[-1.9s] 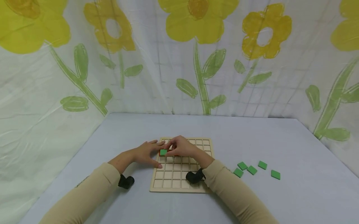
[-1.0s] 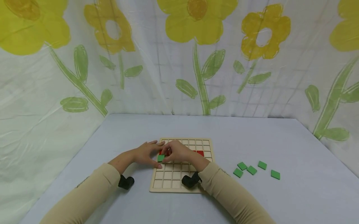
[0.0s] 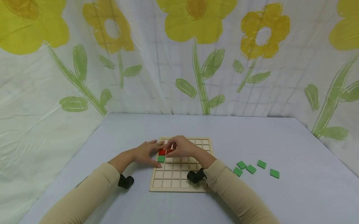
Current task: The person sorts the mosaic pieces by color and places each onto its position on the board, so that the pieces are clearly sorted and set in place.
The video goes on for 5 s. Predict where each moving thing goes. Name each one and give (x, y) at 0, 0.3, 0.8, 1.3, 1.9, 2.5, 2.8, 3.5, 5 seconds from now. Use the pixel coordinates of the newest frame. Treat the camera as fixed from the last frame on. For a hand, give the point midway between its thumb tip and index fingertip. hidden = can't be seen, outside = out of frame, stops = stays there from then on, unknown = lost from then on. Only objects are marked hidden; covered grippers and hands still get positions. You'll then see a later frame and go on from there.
right hand: (164, 154) (171, 154) (185, 156) (202, 158) (222, 159) (243, 164) (251, 163) (270, 168) (275, 175)

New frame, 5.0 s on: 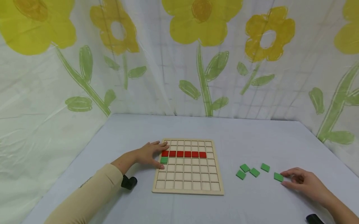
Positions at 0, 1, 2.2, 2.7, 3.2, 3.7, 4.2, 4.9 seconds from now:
green square mosaic tile: (279, 177) (272, 169) (238, 156) (221, 153) (209, 149) (196, 146) (182, 150) (172, 153)
right hand: (279, 179) (272, 171) (238, 158) (222, 155) (209, 151) (196, 148) (182, 152) (171, 154)

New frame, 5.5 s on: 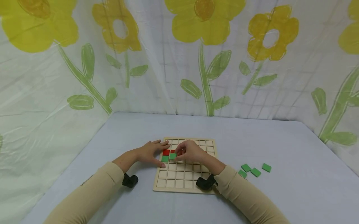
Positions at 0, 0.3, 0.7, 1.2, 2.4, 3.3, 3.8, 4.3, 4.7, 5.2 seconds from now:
right hand: (172, 157) (172, 159) (171, 158) (183, 153) (245, 157) (268, 165) (267, 167) (266, 169) (265, 168) (264, 166)

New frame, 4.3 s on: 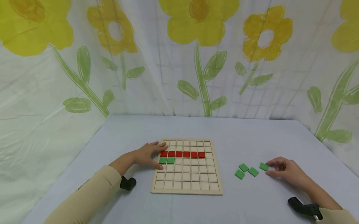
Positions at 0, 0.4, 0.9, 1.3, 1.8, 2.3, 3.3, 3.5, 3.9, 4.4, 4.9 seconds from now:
green square mosaic tile: (264, 167) (264, 167) (263, 164) (257, 160) (244, 155) (231, 150) (198, 140) (193, 140) (183, 141) (176, 148) (177, 154)
right hand: (264, 168) (263, 168) (262, 166) (255, 161) (242, 157) (229, 151) (196, 143) (191, 142) (180, 143) (173, 149) (173, 157)

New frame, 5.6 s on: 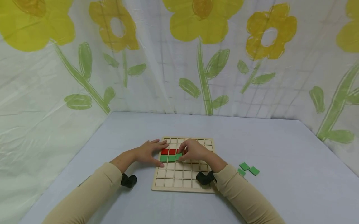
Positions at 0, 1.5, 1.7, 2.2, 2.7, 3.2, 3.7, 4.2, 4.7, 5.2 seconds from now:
green square mosaic tile: (254, 170) (254, 170) (254, 170) (254, 170) (254, 170) (254, 170) (254, 170) (255, 172) (255, 169) (250, 163)
right hand: (176, 158) (196, 157) (205, 157) (226, 156) (240, 161) (250, 165) (252, 170) (253, 173) (254, 170) (250, 164)

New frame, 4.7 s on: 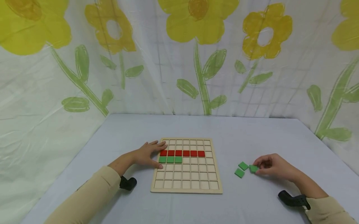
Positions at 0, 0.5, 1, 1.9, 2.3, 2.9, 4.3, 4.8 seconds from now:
green square mosaic tile: (254, 169) (249, 162) (240, 164) (222, 158) (211, 157) (201, 155) (186, 159) (186, 159)
right hand: (253, 170) (249, 163) (238, 165) (220, 159) (210, 158) (199, 156) (184, 160) (184, 160)

